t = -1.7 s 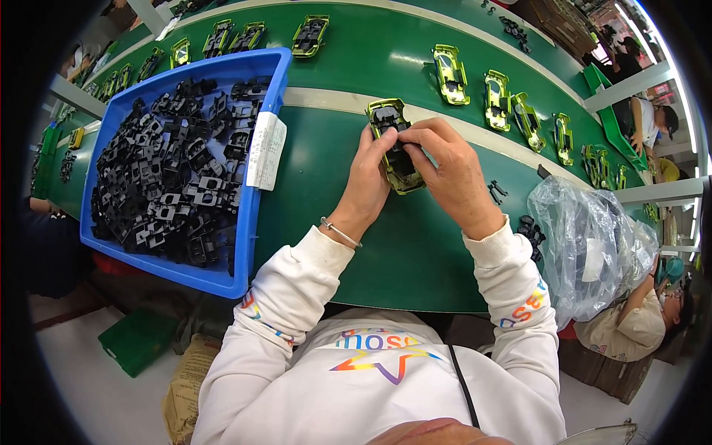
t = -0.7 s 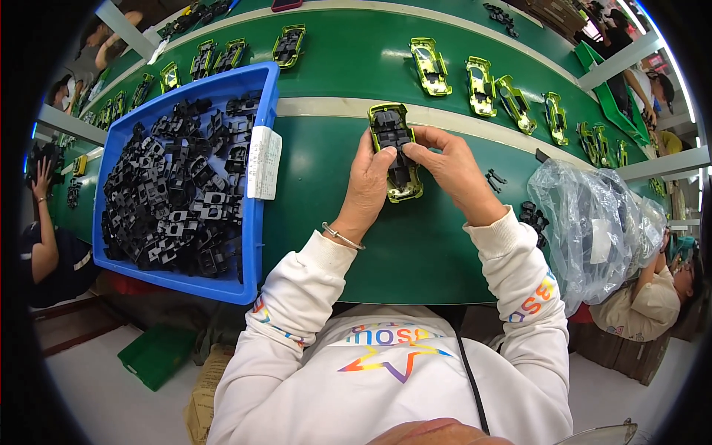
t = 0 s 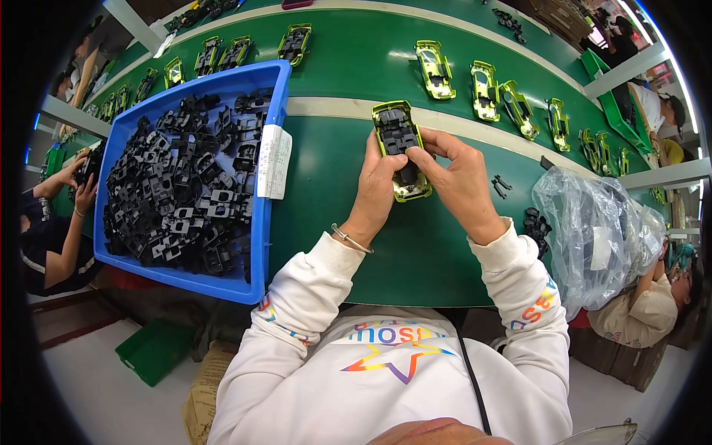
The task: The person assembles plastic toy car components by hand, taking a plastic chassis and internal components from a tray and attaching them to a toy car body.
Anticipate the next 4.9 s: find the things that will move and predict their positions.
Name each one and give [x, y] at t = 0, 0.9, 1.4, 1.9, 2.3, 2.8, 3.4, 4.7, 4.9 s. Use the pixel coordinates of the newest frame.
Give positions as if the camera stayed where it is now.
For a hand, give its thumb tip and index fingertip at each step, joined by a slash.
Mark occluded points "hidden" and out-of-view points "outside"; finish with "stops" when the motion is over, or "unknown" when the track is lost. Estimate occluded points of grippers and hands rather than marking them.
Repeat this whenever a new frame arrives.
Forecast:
lime green toy car body: [400, 150] [398, 152] [330, 45] [305, 50] stops
lime green toy car body: [435, 69] [435, 69] [435, 69] [425, 60] [404, 154] [388, 149] [368, 143] [384, 148] [383, 147]
black plastic chassis: hidden hidden hidden hidden hidden [242, 158] [442, 169] [383, 144] [382, 143]
left hand: [397, 158]/[398, 127] [399, 154]/[396, 123] [365, 134]/[362, 119] [378, 133]/[373, 118] [377, 122]/[399, 119] [392, 144]/[409, 132] [335, 127]/[356, 116] [348, 131]/[387, 119] [347, 133]/[386, 121]
right hand: [413, 154]/[415, 131] [410, 149]/[411, 134] [349, 45]/[357, 44] [415, 77]/[437, 44] [364, 114]/[357, 67] [254, 155]/[243, 141] [437, 176]/[436, 146] [390, 169]/[398, 136] [387, 169]/[396, 137]

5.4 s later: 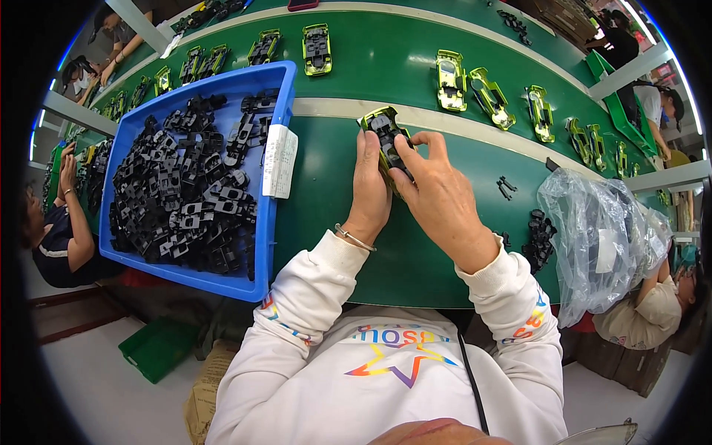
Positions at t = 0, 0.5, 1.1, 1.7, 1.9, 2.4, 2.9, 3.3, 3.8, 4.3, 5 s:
lime green toy car body: [389, 150] [415, 167] [421, 162] [413, 156] [406, 153] [404, 147] [412, 154] [407, 156] [364, 91] [322, 54] [322, 54]
lime green toy car body: [451, 80] [451, 80] [451, 80] [451, 80] [451, 80] [451, 80] [451, 80] [451, 80] [451, 80] [451, 80] [389, 152]
black plastic chassis: [390, 146] [414, 159] [418, 156] [410, 150] [404, 145] [401, 140] [411, 146] [405, 148] [363, 87] [322, 52] [322, 52]
small black plastic seat piece: hidden hidden [500, 241] [458, 181] [418, 162] [411, 153] [413, 158] [406, 159] hidden hidden hidden
left hand: [366, 135]/[391, 126] [410, 152]/[404, 122] [412, 151]/[414, 131] [399, 146]/[402, 118] [399, 152]/[400, 115] [409, 161]/[393, 113] [405, 160]/[396, 118] [400, 162]/[401, 128] [361, 131]/[360, 115] [381, 137]/[371, 119] [372, 124]/[392, 119]
right hand: [399, 176]/[404, 147] [421, 132]/[424, 126] [532, 184]/[533, 171] [468, 180]/[459, 163] [429, 152]/[425, 145] [421, 147]/[425, 147] [423, 153]/[422, 145] [415, 152]/[415, 148] [373, 86]/[376, 92] [354, 56]/[371, 33] [329, 105]/[325, 77]

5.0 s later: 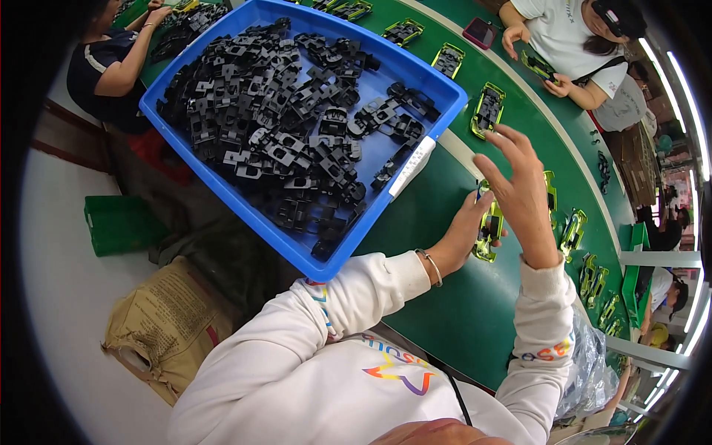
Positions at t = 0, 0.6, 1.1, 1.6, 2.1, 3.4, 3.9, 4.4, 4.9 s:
lime green toy car body: [487, 225] [482, 238] [460, 207] [455, 202] [459, 208] [451, 213] [449, 206] [446, 204] [451, 207]
black plastic chassis: hidden [410, 113] [499, 226] [495, 219] [496, 222] [497, 239] [494, 230] stops
pile of small black plastic parts: [546, 347] [546, 347] [546, 347] [546, 347] [546, 347] [539, 345] [522, 298] stops
left hand: [487, 192]/[496, 195] [482, 194]/[494, 192] [473, 187]/[501, 195] [472, 190]/[501, 196] [499, 219]/[507, 204] [503, 242]/[511, 219] [500, 232]/[505, 209] stops
right hand: [480, 161]/[490, 135] [418, 126]/[412, 93] [492, 244]/[511, 233] [485, 233]/[506, 222] [487, 250]/[502, 230] [527, 345]/[546, 335] [537, 314]/[548, 303] [511, 330]/[518, 322] [533, 324]/[537, 321]

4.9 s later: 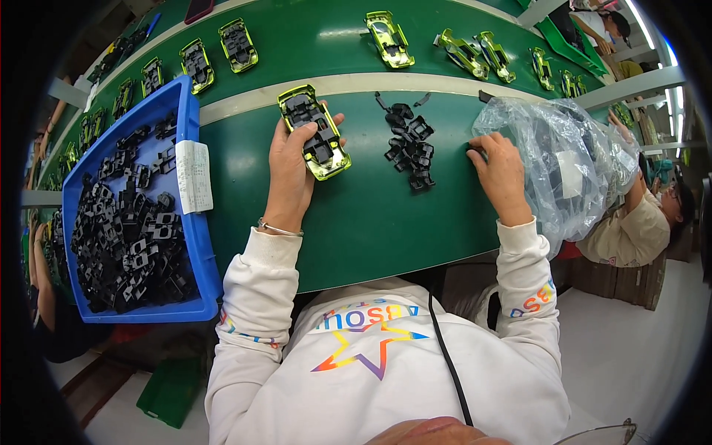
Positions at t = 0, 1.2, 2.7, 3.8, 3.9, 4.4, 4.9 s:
lime green toy car body: [314, 132] [308, 131] [282, 122] [305, 129] [303, 130] [266, 37] [241, 47]
black plastic chassis: [311, 127] [306, 125] [277, 114] [302, 123] [301, 123] [266, 35] [241, 45]
small black plastic piece: [473, 148] [481, 169] stops
left hand: [311, 124]/[312, 100] [301, 125]/[301, 101] [312, 127]/[286, 96] [307, 130]/[309, 105] [307, 129]/[307, 106] [278, 117]/[270, 104] [293, 116]/[295, 98]
right hand: [473, 152]/[475, 145] [467, 126]/[444, 112] [317, 105]/[321, 110] [322, 120]/[327, 102] [319, 123]/[321, 106] [275, 34]/[283, 30] [412, 82]/[408, 63]

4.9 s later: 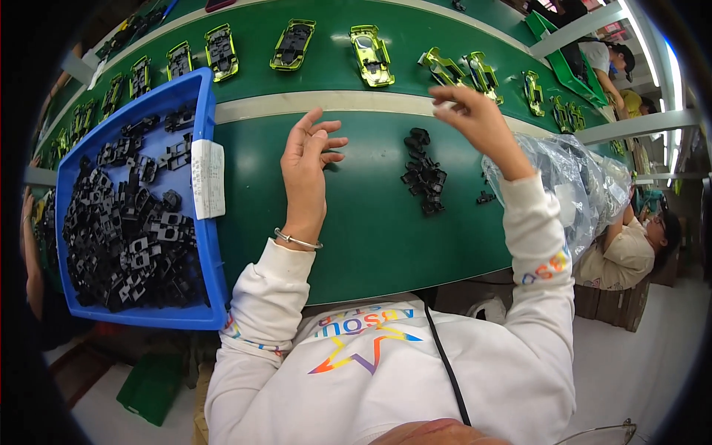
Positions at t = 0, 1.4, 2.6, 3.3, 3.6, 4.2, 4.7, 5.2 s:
lime green toy car body: [372, 56] [372, 56] [334, 144] [334, 152] [334, 155] stops
black plastic chassis: hidden [205, 162] [387, 123] [328, 154] [331, 153] [328, 148] [333, 144] [336, 151]
left hand: [319, 130]/[321, 111] [339, 131]/[343, 113] [319, 136]/[333, 121] [307, 145]/[320, 126] [302, 144]/[321, 127] [304, 147]/[318, 127] [313, 147]/[327, 123] [329, 140]/[335, 125]
right hand: [435, 111]/[433, 91] [203, 189]/[190, 146] [389, 128]/[391, 100] [359, 180]/[336, 146] [356, 185]/[345, 152] [352, 181]/[340, 149] [351, 190]/[341, 156] [412, 163]/[408, 137]

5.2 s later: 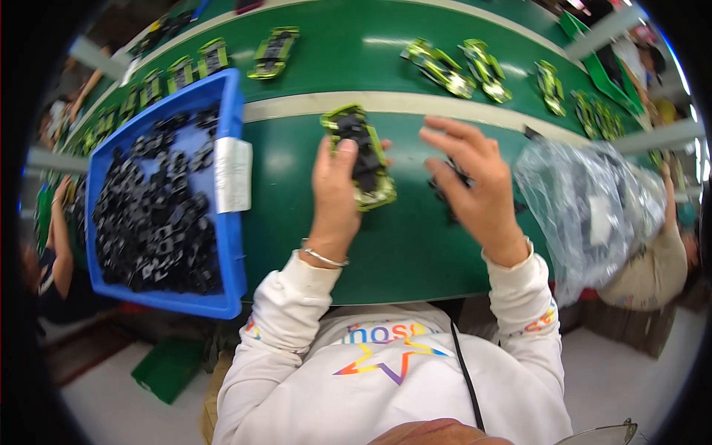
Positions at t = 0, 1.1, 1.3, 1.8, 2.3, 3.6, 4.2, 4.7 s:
lime green toy car body: [357, 157] [374, 160] [370, 160] [377, 162] [388, 161] [377, 156] [337, 42] [346, 43]
lime green toy car body: [438, 68] [438, 68] [438, 68] [438, 68] [438, 68] [438, 68] [414, 68] [401, 68]
black plastic chassis: [357, 150] [374, 154] [370, 154] [377, 154] [388, 153] [375, 148] [336, 39] [346, 41]
small black plastic seat piece: hidden [480, 146] [483, 135] [376, 159] [390, 155] [378, 158] hidden hidden
left hand: [349, 139]/[357, 124] [367, 141]/[376, 132] [362, 140]/[374, 133] [348, 137]/[379, 129] [383, 154]/[383, 120] [372, 162]/[362, 120] [352, 144]/[342, 123] [360, 146]/[355, 125]
right hand: [433, 164]/[428, 135] [483, 154]/[482, 143] [486, 145]/[489, 133] [390, 168]/[384, 154] [405, 165]/[392, 148] [385, 151]/[385, 128] [345, 34]/[358, 18] [389, 69]/[405, 34]

